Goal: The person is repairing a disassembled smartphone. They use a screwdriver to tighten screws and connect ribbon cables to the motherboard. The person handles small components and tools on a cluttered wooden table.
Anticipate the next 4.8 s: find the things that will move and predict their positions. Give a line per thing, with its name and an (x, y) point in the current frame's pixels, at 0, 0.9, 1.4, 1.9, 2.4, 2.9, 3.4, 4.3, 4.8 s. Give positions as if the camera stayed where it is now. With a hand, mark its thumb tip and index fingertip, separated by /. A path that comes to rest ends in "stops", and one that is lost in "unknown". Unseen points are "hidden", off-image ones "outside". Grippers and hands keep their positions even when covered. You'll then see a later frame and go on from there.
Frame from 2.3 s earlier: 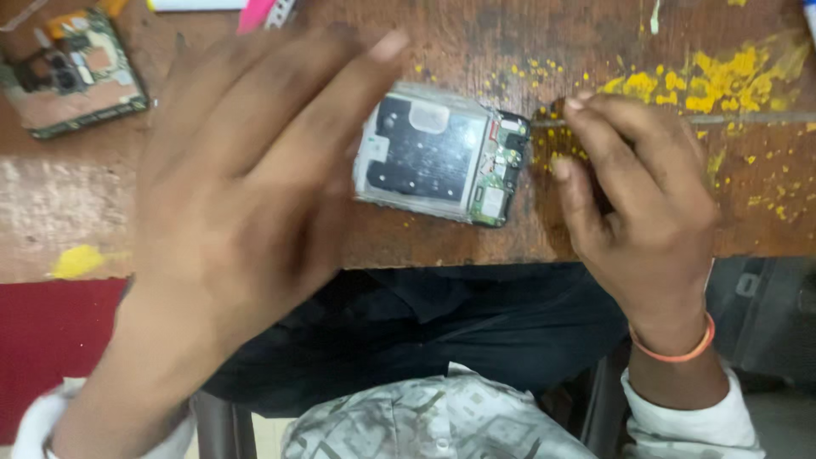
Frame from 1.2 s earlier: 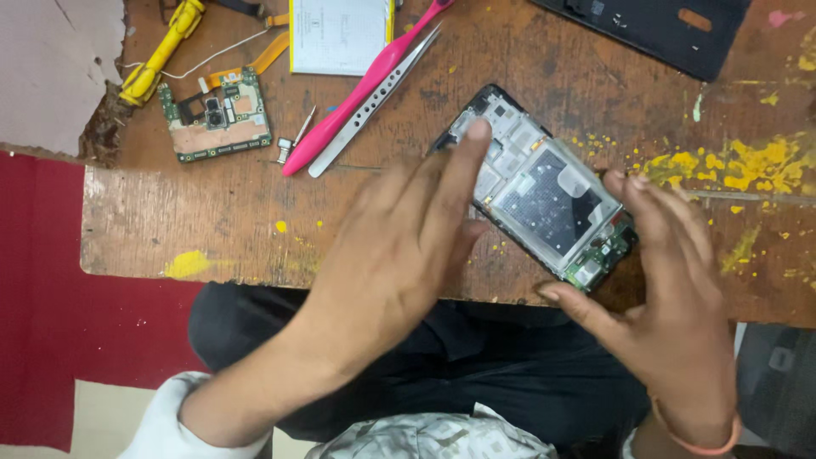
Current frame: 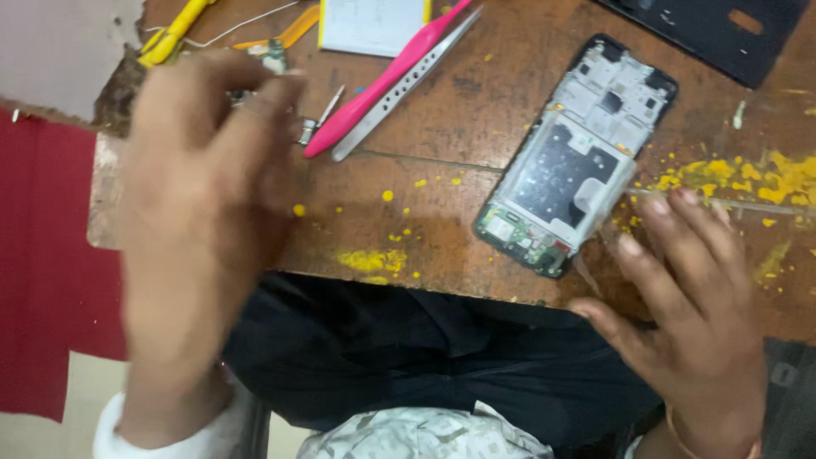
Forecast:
small black and silver phone component: (307, 131) (325, 139) (296, 119) (287, 115) (303, 116) (584, 182) (592, 222) (595, 240) (586, 238)
left hand: (285, 136)/(293, 90) (312, 141)/(296, 120) (279, 122)/(261, 104) (267, 119)/(266, 79) (275, 129)/(297, 89) (558, 191)/(584, 160) (557, 227)/(588, 180) (560, 244)/(588, 216) (560, 247)/(589, 207)
right hand: (575, 310)/(623, 238) (558, 293)/(576, 232) (559, 290)/(575, 230) (558, 293)/(575, 229) (565, 275)/(573, 229) (563, 299)/(605, 239) (566, 245)/(602, 201) (585, 233)/(612, 227) (581, 237)/(602, 229)

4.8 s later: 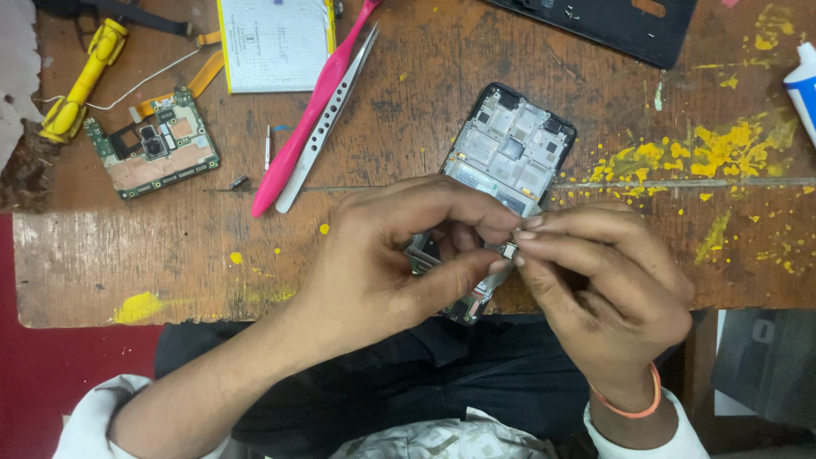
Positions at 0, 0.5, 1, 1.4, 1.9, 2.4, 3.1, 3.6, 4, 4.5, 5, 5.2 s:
open smartphone chassis: (495, 191) (495, 191) (495, 191) (525, 235) (534, 225) (534, 227) (531, 229) (528, 229) (525, 229) (517, 221) stops
small black and silver phone component: (509, 251) (511, 252) hidden hidden hidden hidden hidden hidden hidden (584, 134) stops
left hand: (489, 262)/(508, 220) (499, 264)/(500, 235) (485, 246)/(480, 229) (545, 145)/(549, 130) (547, 136)/(567, 113) (550, 142)/(564, 117) (561, 145)/(586, 113) (557, 148)/(582, 119) (550, 132)/(561, 121) (555, 127)/(564, 113) (546, 120)/(562, 114) (544, 124)/(566, 113)
right hand: (514, 246)/(530, 237) (517, 248)/(534, 234) (526, 246)/(540, 216) (532, 228)/(589, 152) (530, 228)/(588, 155) stops

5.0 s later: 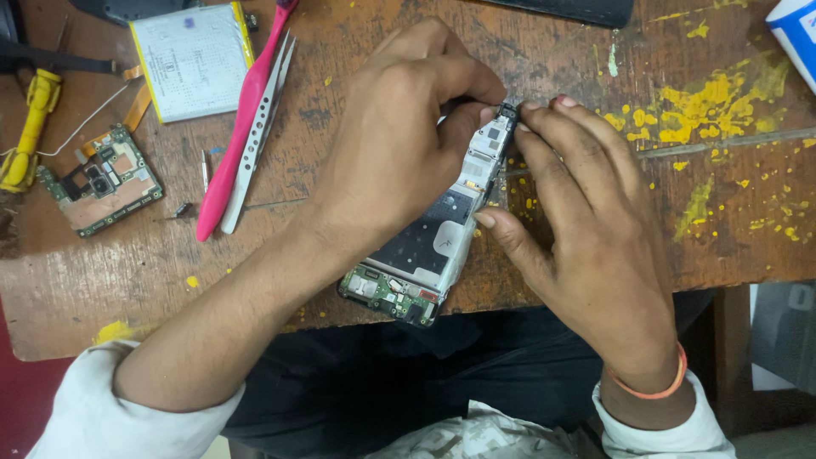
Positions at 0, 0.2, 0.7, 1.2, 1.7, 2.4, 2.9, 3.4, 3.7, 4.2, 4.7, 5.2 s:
open smartphone chassis: (440, 214) (439, 214) (448, 249) (451, 238) (424, 198) (425, 200) (422, 227) stops
small black and silver phone component: (506, 112) (506, 112) (503, 112) (496, 123) (490, 134) stops
small black and silver phone component: (182, 209) (182, 209) (182, 209) (182, 209) (184, 205) (188, 198) (457, 146) (456, 143) (456, 142) (491, 211) (499, 211) (516, 204)
left hand: (478, 104)/(491, 94) (475, 109)/(492, 93) (458, 166)/(455, 131) (456, 157)/(474, 102) (269, 148)/(267, 108) (180, 200)/(167, 190) (440, 159)/(460, 124) (438, 164)/(455, 123) (441, 163)/(459, 122) (466, 221)/(497, 128) (470, 221)/(500, 136) (411, 176)/(431, 119)
right hand: (477, 218)/(522, 133) (478, 216)/(522, 135) (488, 214)/(522, 132) (475, 211)/(516, 124) (466, 236)/(488, 142) (463, 245)/(491, 154) (458, 253)/(490, 173) (459, 256)/(493, 177) (458, 256)/(492, 174) (484, 221)/(509, 190) (493, 221)/(521, 195) (512, 205)/(532, 188)

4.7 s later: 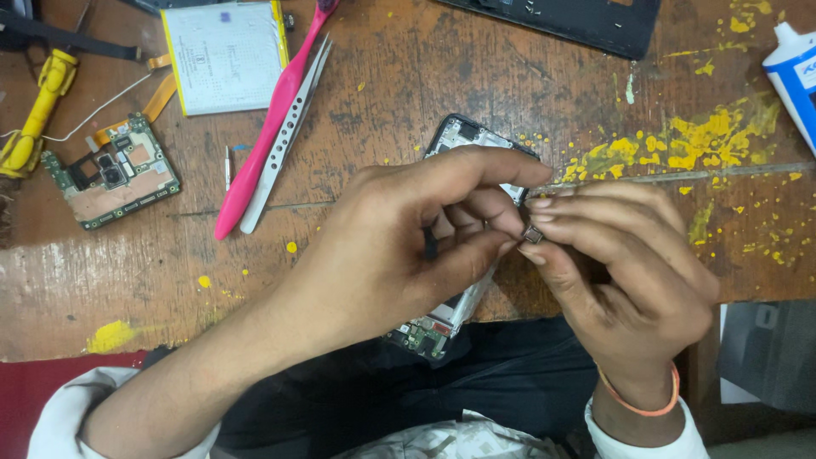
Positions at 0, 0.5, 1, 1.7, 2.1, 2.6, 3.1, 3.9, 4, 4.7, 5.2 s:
open smartphone chassis: (446, 236) (446, 236) (446, 236) (446, 236) (446, 236) (446, 236) (446, 236) (446, 236) (446, 236) (497, 184) (489, 179)
small black and silver phone component: (533, 235) (547, 227) (517, 144) (480, 133) (476, 125) (472, 125) (467, 128) (511, 82) stops
left hand: (505, 242)/(546, 164) (448, 194)/(479, 140) (310, 86)/(330, 45) (312, 150)/(324, 129) (327, 143)/(326, 135) (334, 145)/(325, 139) (343, 154)/(333, 128) (359, 190)/(319, 143) (383, 287)/(341, 212) (419, 302)/(425, 204) (379, 317)/(358, 277)
right hand: (519, 242)/(548, 218) (540, 227)/(559, 212) (529, 162)/(539, 143) (485, 146)/(495, 123) (484, 142)/(499, 124) (492, 150)/(495, 118) (497, 165)/(490, 136) (509, 246)/(530, 115) (520, 287)/(551, 173) (504, 290)/(510, 224) (497, 277)/(508, 216)

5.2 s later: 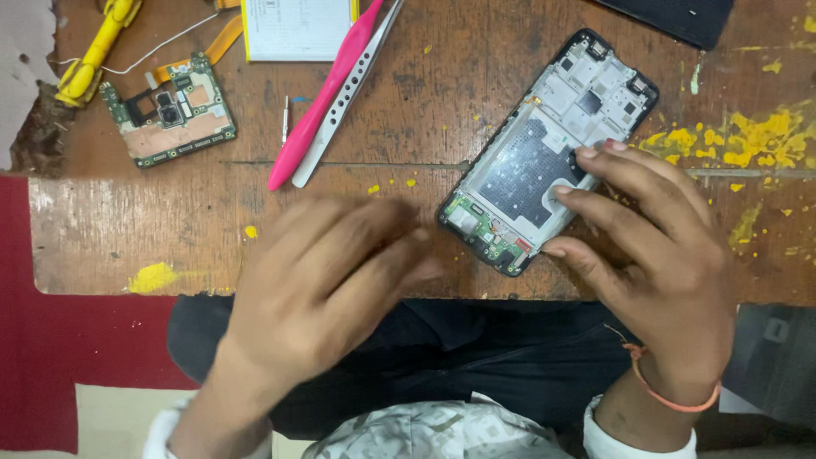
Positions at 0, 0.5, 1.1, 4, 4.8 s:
green and copper phone motherboard: (170, 112) (170, 112) (170, 112) (170, 112) (136, 113)
left hand: (435, 275)/(424, 231) (504, 317)/(489, 244) (141, 197)/(112, 171) unknown
right hand: (541, 253)/(563, 192) (540, 254)/(560, 193) (545, 245)/(567, 184) (459, 418)/(451, 342) (559, 327)/(563, 285)

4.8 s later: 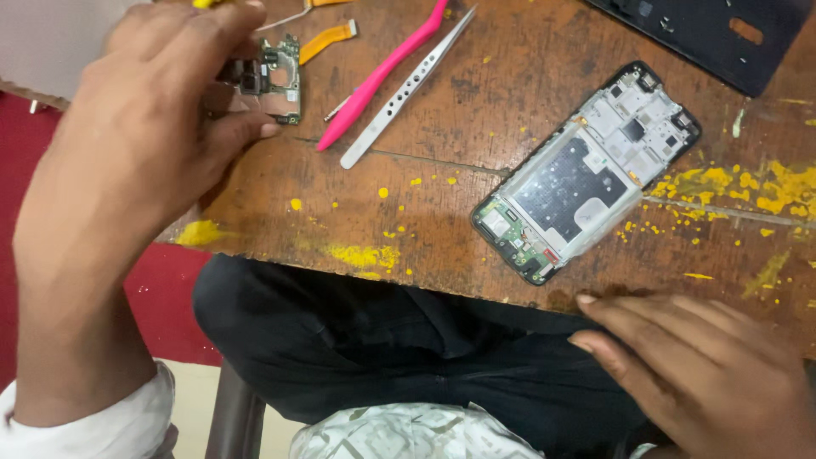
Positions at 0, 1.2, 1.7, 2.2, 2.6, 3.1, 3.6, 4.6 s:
green and copper phone motherboard: (258, 82) (142, 55) (144, 100) (155, 148) (172, 161) (165, 153) (153, 159) (153, 159)
left hand: (268, 122)/(245, 24) (130, 59)/(147, 37) (124, 114)/(76, 62) (137, 170)/(112, 142) (153, 185)/(156, 170) (134, 182)/(132, 160) (86, 190)/(64, 167) (78, 245)/outside
right hand: (584, 351)/(593, 309) (592, 343)/(593, 297) (596, 336)/(598, 292) (615, 291)/(626, 262) (607, 279)/(616, 257) (609, 269)/(616, 250) (614, 264)/(621, 250) (615, 248)/(627, 226)

